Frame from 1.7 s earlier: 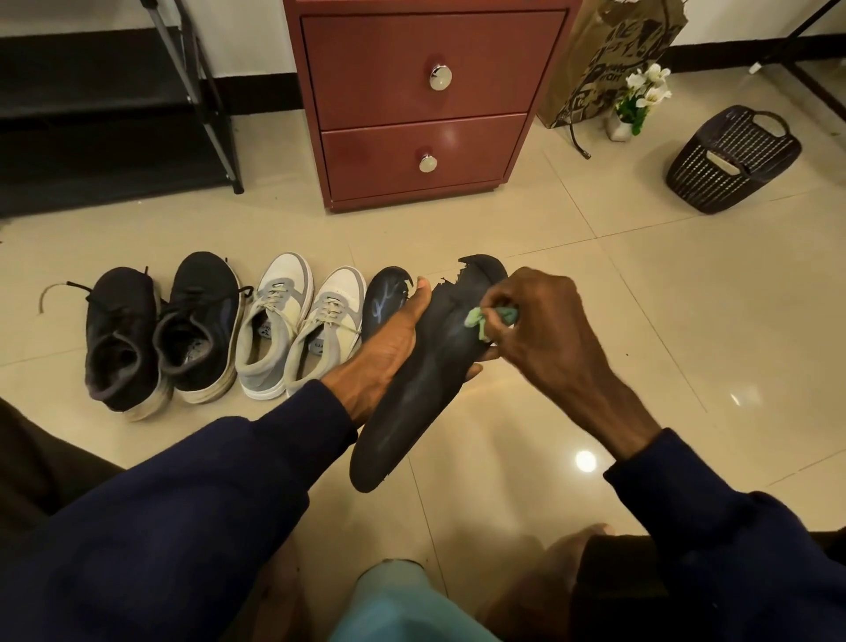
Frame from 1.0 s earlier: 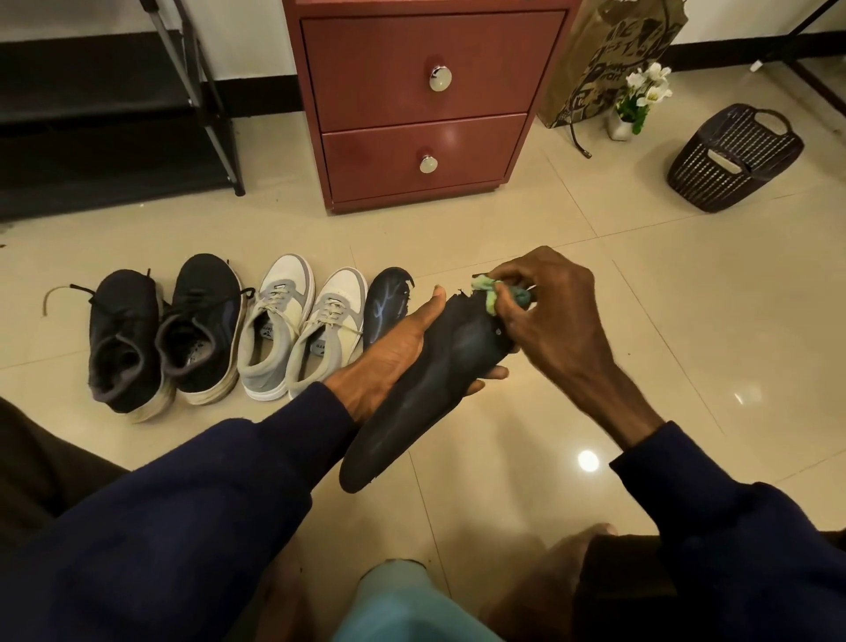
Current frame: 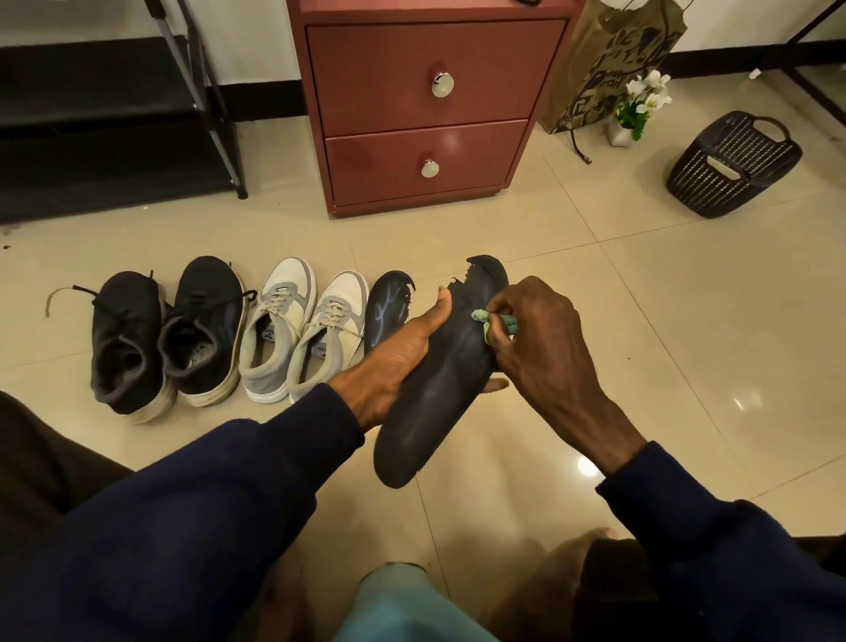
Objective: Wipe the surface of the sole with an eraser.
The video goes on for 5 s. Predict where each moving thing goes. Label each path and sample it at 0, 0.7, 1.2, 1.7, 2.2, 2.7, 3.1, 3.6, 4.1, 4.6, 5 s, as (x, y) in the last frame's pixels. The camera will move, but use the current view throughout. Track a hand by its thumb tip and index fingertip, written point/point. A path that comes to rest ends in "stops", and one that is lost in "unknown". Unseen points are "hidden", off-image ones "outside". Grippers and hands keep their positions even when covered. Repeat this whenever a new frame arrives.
black insole with torn toe: (442, 369) (442, 359) (437, 357) (430, 344) (429, 358) (432, 333) (437, 326) (437, 340) (440, 325) (438, 327) (459, 325)
small green eraser: (493, 320) (496, 305) (461, 335) (448, 362) (451, 353) (447, 354) (448, 347) (462, 334) (424, 373) (451, 353) (490, 313)
left hand: (450, 290)/(489, 317) (434, 281)/(482, 318) (428, 281)/(477, 316) (424, 280)/(470, 310) (417, 278)/(461, 306) (426, 284)/(467, 303) (422, 281)/(460, 297) (410, 285)/(446, 298) (415, 279)/(451, 295) (419, 282)/(460, 300) (447, 297)/(486, 310)
right hand: (496, 317)/(494, 313) (481, 320)/(481, 309) (451, 347)/(448, 334) (441, 357)/(438, 348) (437, 356)/(434, 345) (443, 346)/(444, 335) (447, 339)/(448, 328) (448, 340)/(452, 325) (417, 377)/(416, 363) (440, 356)/(439, 345) (474, 335)/(491, 306)

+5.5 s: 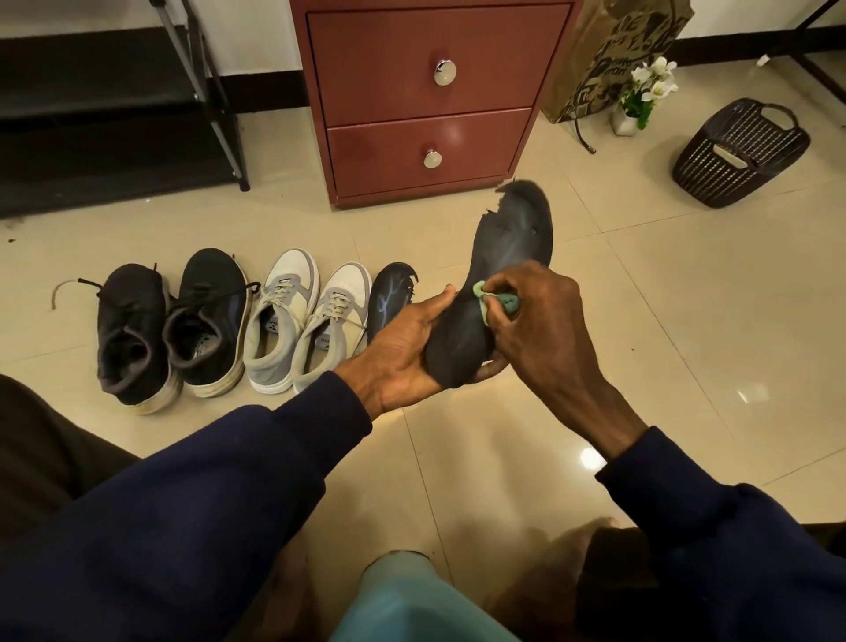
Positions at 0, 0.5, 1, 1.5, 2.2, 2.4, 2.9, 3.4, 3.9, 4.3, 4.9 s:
black insole with torn toe: (492, 269) (486, 275) (477, 285) (474, 302) (472, 301) (476, 313) (472, 319) (466, 310) (469, 326) (457, 313) (460, 307)
small green eraser: (497, 300) (469, 323) (447, 356) (487, 330) (460, 344) (512, 300) (504, 311) (480, 326) (489, 307) (478, 338) (459, 342)
left hand: (458, 290)/(491, 302) (455, 288)/(485, 299) (448, 293)/(476, 304) (453, 301)/(479, 308) (452, 305)/(478, 317) (453, 303)/(485, 313) (453, 304)/(485, 312) (448, 303)/(480, 310) (448, 308)/(476, 314) (428, 284)/(485, 301) (443, 289)/(480, 306)
right hand: (478, 303)/(483, 288) (460, 332)/(452, 316) (449, 362)/(437, 352) (482, 334)/(477, 328) (459, 347)/(451, 337) (509, 312)/(510, 300) (506, 312)/(506, 305) (477, 326)/(474, 319) (494, 311)/(491, 284) (481, 345)/(460, 316) (468, 351)/(457, 347)

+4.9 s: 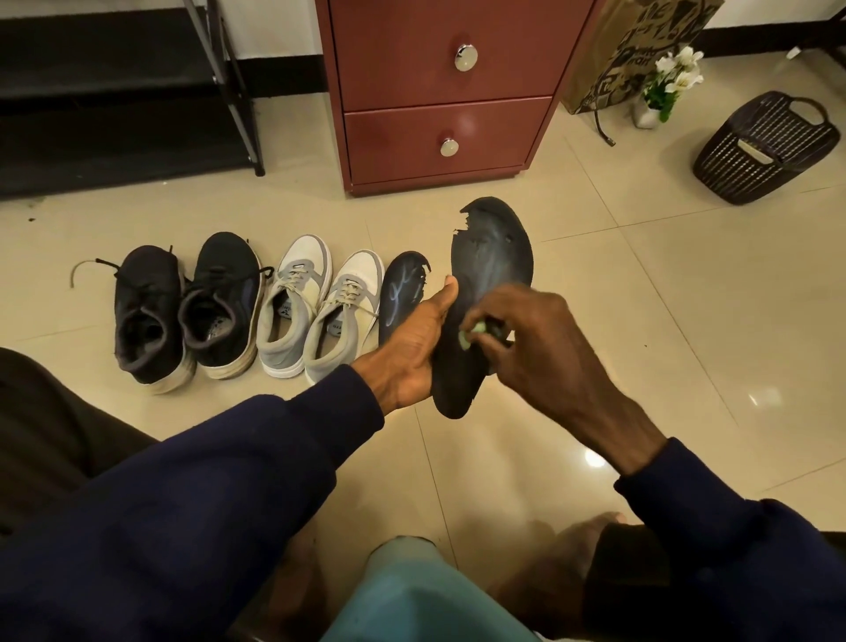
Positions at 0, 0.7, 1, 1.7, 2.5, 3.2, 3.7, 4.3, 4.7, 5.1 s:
black insole with torn toe: (476, 297) (480, 300) (475, 325) (479, 316) (480, 324) (470, 320) (473, 319) (470, 306) (479, 299) (477, 299)
small green eraser: (475, 331) (472, 334) (510, 296) (510, 299) (521, 294) (494, 310) (513, 312) (481, 319) (476, 331) (476, 333)
left hand: (460, 278)/(497, 296) (468, 288)/(493, 311) (469, 293)/(499, 311) (472, 295)/(500, 311) (472, 299)/(499, 318) (463, 294)/(490, 309) (457, 287)/(488, 304) (467, 289)/(496, 311) stops
right hand: (483, 340)/(473, 335) (473, 345)/(465, 336) (512, 305)/(502, 293) (513, 304)/(504, 297) (514, 304)/(510, 293) (500, 317)/(490, 311) (499, 329)/(492, 321) (490, 316)/(488, 304) (485, 328)/(480, 319) (485, 330)/(478, 322)

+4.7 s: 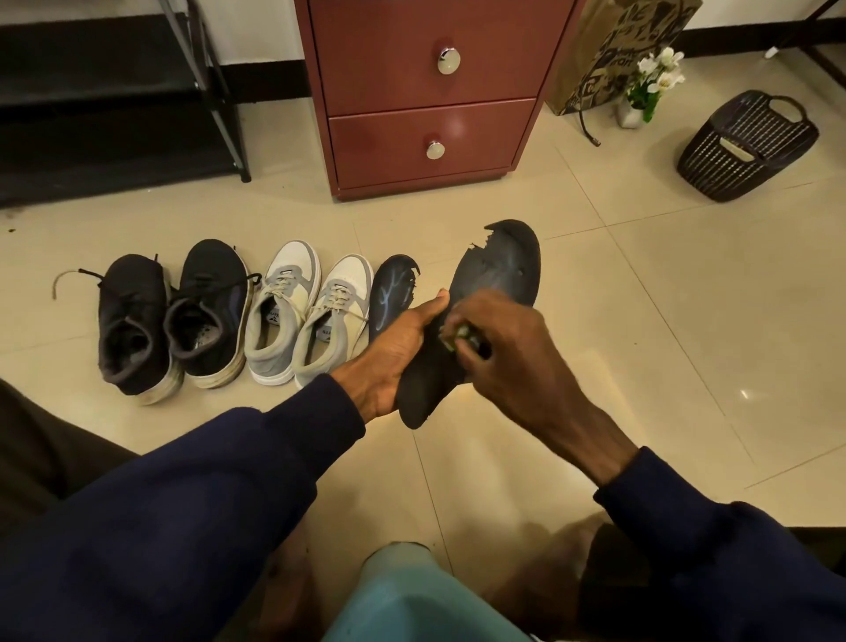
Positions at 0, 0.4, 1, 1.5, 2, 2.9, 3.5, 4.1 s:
black insole with torn toe: (465, 302) (463, 302) (464, 332) (460, 310) (462, 307) (456, 328) (460, 337) (448, 344)
small green eraser: (463, 335) (462, 337) (503, 308) (455, 350) (462, 358) (484, 323) (496, 318) (481, 319)
right hand: (472, 331)/(466, 323) (471, 333)/(464, 326) (486, 322)/(481, 313) (452, 356)/(445, 350) (458, 348)/(450, 343) (479, 325)/(472, 322) (491, 323)/(484, 316) (479, 325)/(474, 318)

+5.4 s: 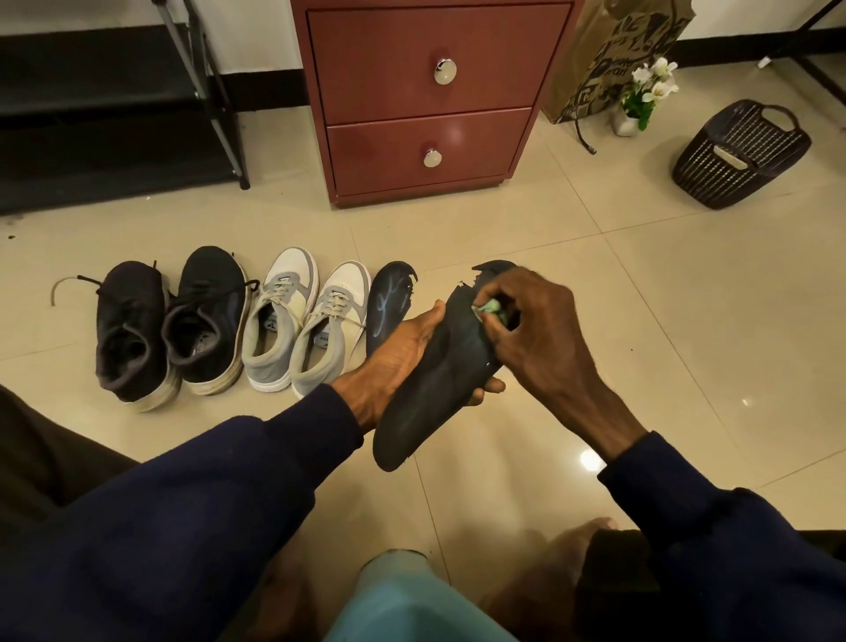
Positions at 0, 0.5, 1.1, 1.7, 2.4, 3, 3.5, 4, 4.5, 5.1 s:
black insole with torn toe: (446, 365) (438, 326) (439, 346) (432, 334) (442, 362) (441, 363) (441, 375) (430, 381) stops
small green eraser: (490, 308) (426, 367) (461, 339) (436, 373) (475, 327) (478, 334) (504, 313) (475, 329) (467, 335) (479, 329)
left hand: (444, 302)/(492, 331) (426, 291)/(458, 312) (426, 292)/(462, 305) (427, 290)/(460, 302) (437, 297)/(481, 306) (439, 297)/(486, 311) (439, 305)/(474, 323) (443, 303)/(477, 323) stops
right hand: (485, 320)/(475, 310) (421, 376)/(417, 366) (455, 342)/(452, 334) (440, 379)/(428, 376) (469, 347)/(458, 341) (491, 337)/(479, 330) (510, 321)/(496, 312) (476, 345)/(463, 339) (473, 342)/(461, 337) (480, 338)/(466, 332)

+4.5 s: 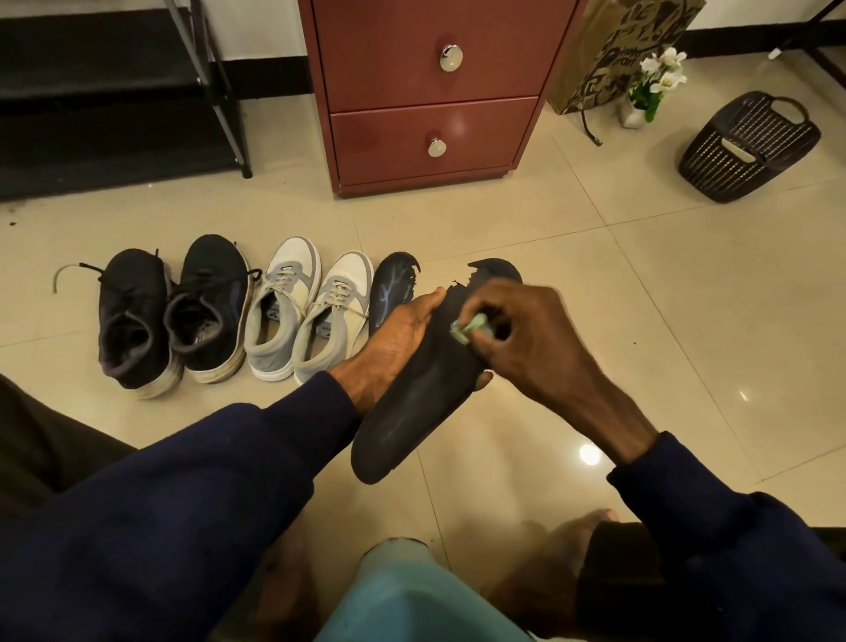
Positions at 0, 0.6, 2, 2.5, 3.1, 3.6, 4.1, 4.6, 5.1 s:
small green eraser: (472, 324) (484, 318) (476, 321) (512, 306) (473, 331) (501, 298) (491, 312) (460, 348) (481, 316)
left hand: (448, 292)/(488, 310) (450, 297)/(488, 313) (442, 295)/(483, 311) (441, 286)/(486, 307) (432, 280)/(476, 298) (452, 290)/(503, 317) (442, 293)/(485, 312) (433, 291)/(468, 307) (446, 298)/(484, 318)
right hand: (478, 332)/(466, 326) (485, 328)/(471, 321) (485, 327)/(471, 321) (514, 315)/(501, 309) (484, 332)/(475, 326) (508, 305)/(498, 295) (485, 330)/(470, 325) (462, 356)/(448, 352) (493, 321)/(483, 312)

